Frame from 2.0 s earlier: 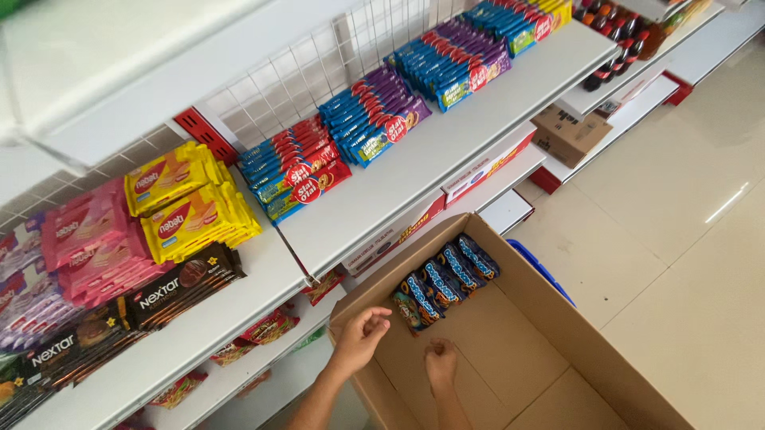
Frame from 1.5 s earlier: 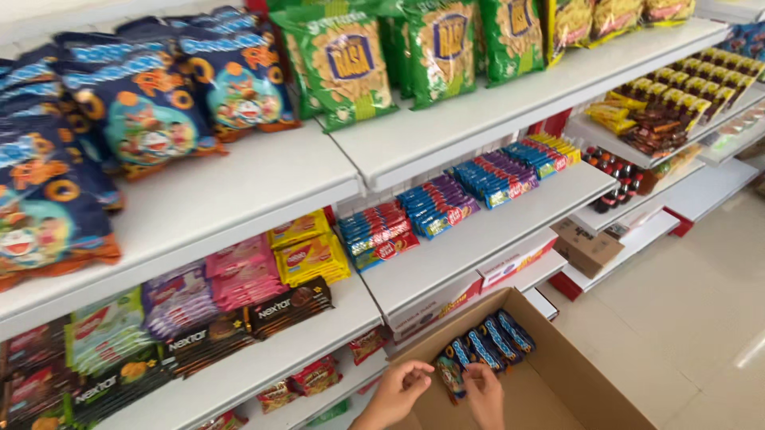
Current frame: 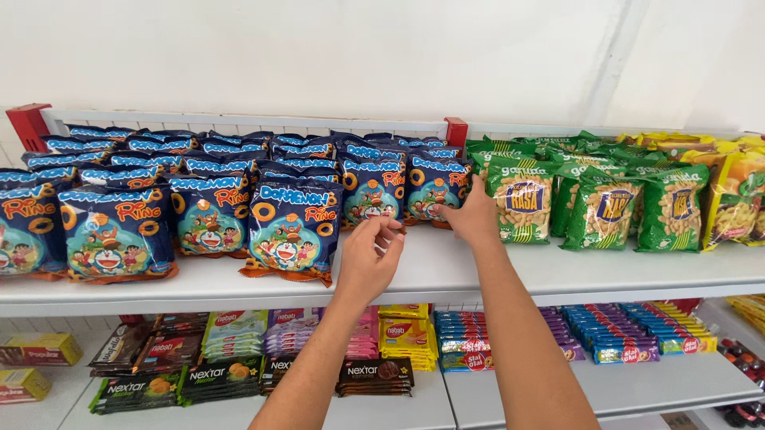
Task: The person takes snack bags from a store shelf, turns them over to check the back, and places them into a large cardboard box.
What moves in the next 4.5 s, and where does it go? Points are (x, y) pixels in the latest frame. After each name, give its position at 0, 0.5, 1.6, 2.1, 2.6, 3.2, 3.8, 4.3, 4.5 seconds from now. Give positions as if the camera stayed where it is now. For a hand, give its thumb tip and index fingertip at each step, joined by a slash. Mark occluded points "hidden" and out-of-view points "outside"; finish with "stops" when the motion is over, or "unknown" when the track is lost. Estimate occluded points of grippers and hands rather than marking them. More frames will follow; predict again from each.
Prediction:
blue Doraemon Ring snack bag: (436, 189) (450, 185) (428, 222) (434, 218) (428, 213) (433, 224) (516, 280) outside outside
left hand: (401, 238)/(400, 229) (405, 240)/(401, 224) (402, 242)/(402, 217) (405, 243)/(393, 208) (400, 240)/(383, 205) (410, 258)/(408, 219) (482, 313)/(473, 253) outside/(620, 404) outside
right hand: (442, 203)/(476, 177) (453, 205)/(496, 178) (413, 262)/(457, 213) (467, 245)/(455, 215) (443, 248)/(462, 215) (420, 257)/(453, 222) (529, 322)/(534, 279) outside outside

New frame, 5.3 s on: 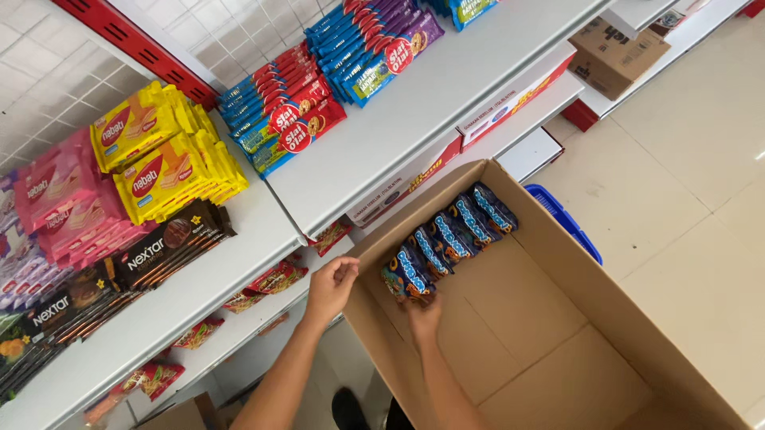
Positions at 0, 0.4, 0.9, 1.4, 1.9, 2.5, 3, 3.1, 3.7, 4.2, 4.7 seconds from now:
left hand: (355, 269)/(360, 263) (360, 275)/(366, 268) (362, 291)/(368, 287) (323, 359)/(336, 349) outside unknown
right hand: (397, 295)/(424, 286) (388, 285)/(414, 279) (413, 308)/(424, 298) (404, 297)/(400, 291) outside outside unknown

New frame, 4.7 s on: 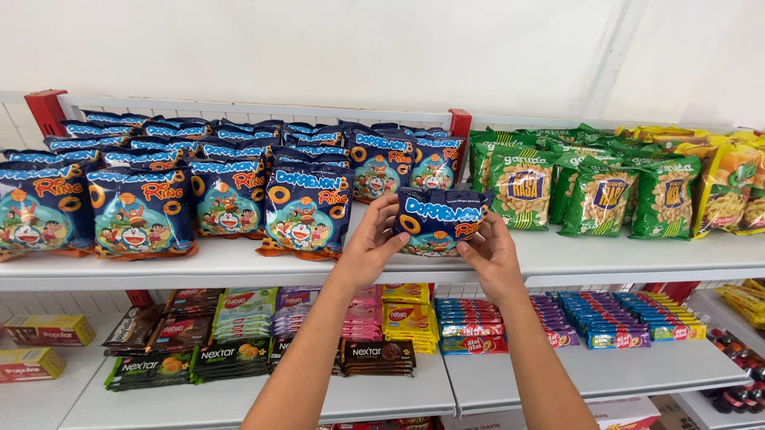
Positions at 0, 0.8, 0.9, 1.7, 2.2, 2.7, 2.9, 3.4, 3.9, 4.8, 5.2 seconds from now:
blue Doraemon Ring snack bag: (440, 222) (452, 212) (447, 211) (431, 204) (452, 227) (548, 336) (571, 384) outside outside outside outside
left hand: (408, 236)/(401, 195) (417, 231)/(397, 185) (413, 230)/(401, 192) (419, 233)/(392, 185) (425, 247)/(409, 195) (522, 357)/(521, 302) (547, 402)/(545, 351) outside outside outside outside
right hand: (458, 244)/(472, 212) (474, 244)/(471, 201) (473, 243)/(469, 200) (443, 243)/(472, 200) (455, 257)/(469, 226) (555, 377)/(562, 335) (573, 428)/(581, 393) outside outside outside outside

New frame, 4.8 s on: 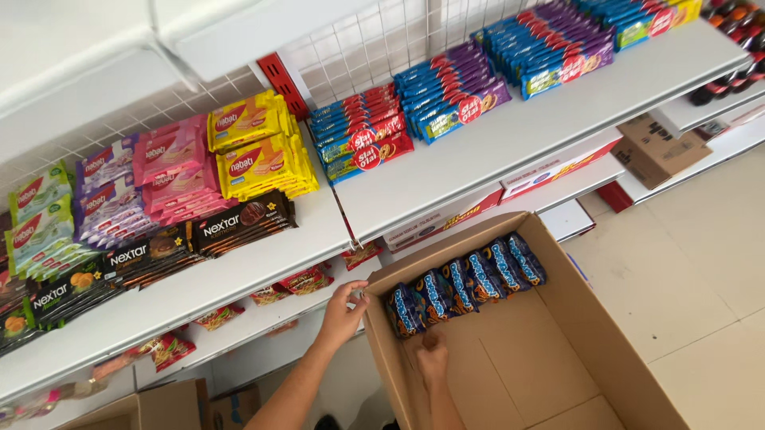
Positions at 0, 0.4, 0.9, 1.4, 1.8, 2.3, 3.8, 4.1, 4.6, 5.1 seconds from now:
left hand: (366, 298)/(368, 285) (397, 320)/(403, 316) (35, 416)/(67, 389) outside outside outside outside outside outside outside
right hand: (419, 347)/(428, 329) (433, 335)/(432, 334) (273, 307)/(271, 297) outside outside outside outside outside outside outside

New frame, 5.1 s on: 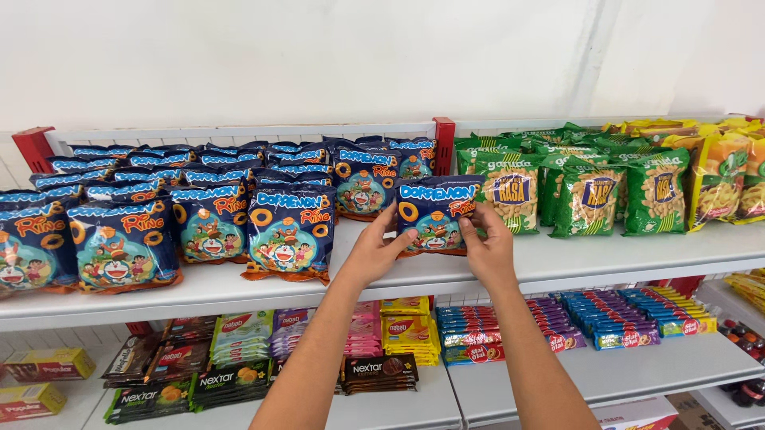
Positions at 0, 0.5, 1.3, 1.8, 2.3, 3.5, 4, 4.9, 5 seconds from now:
blue Doraemon Ring snack bag: (436, 215) (425, 209) (438, 212) (439, 211) (444, 218) outside outside outside outside
left hand: (416, 235)/(401, 202) (401, 221)/(391, 199) (406, 228)/(403, 201) (419, 239)/(405, 202) (416, 238)/(420, 211) outside/(682, 424) outside outside outside
right hand: (464, 218)/(463, 204) (461, 219)/(468, 193) (452, 242)/(462, 200) (450, 237)/(470, 200) (430, 241)/(468, 203) outside outside outside outside

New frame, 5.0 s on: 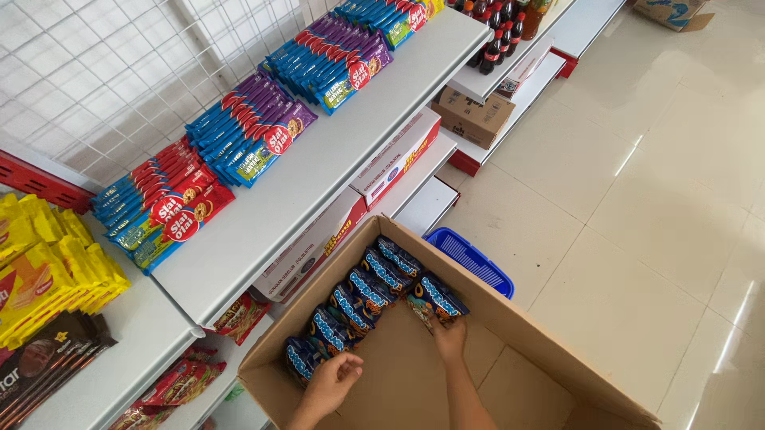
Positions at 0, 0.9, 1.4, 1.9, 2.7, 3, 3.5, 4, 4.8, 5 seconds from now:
left hand: (360, 368)/(364, 368) (369, 381)/(372, 378) outside unknown
right hand: (430, 312)/(444, 305) (421, 347)/(417, 348) (326, 309)/(320, 304) outside outside outside outside unknown

